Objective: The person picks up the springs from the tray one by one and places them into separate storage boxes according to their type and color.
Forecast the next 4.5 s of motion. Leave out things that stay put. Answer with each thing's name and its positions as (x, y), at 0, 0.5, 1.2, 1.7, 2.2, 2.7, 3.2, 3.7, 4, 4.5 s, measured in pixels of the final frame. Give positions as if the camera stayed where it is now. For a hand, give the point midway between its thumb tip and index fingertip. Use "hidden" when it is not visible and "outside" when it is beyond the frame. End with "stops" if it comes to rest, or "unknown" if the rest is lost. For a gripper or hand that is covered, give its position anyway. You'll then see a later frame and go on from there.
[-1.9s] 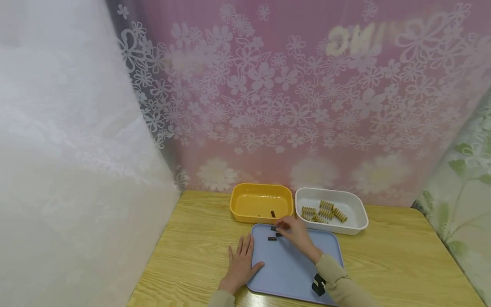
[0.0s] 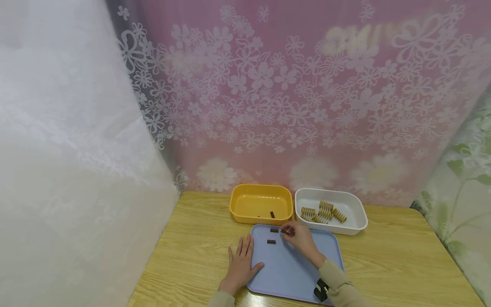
small dark brown spring: (284, 231) (284, 224) (282, 201) (275, 203) (272, 208) (270, 213) stops
right hand: (287, 232) (287, 224) (284, 201) (279, 206) (277, 204) (277, 201) (278, 212) (274, 226) (273, 234) (275, 239)

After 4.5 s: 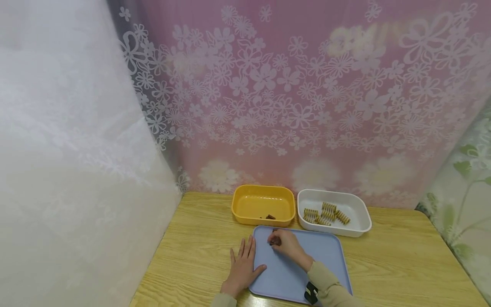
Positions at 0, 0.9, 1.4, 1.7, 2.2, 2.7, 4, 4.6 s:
small dark brown spring: (272, 242) (278, 219) (279, 205) (276, 207) (275, 214) stops
right hand: (276, 243) (281, 220) (281, 206) (278, 207) (279, 212) (279, 205) (278, 234) (279, 236)

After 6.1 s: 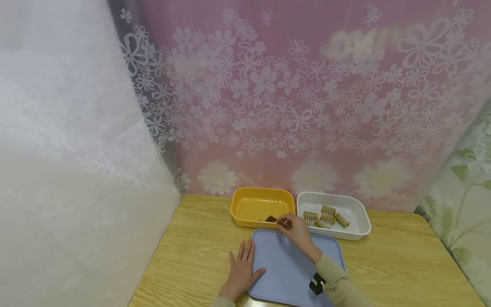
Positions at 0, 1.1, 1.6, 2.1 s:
small dark brown spring: (280, 223) (273, 213) stops
right hand: (283, 223) (276, 212) (277, 208) (289, 211)

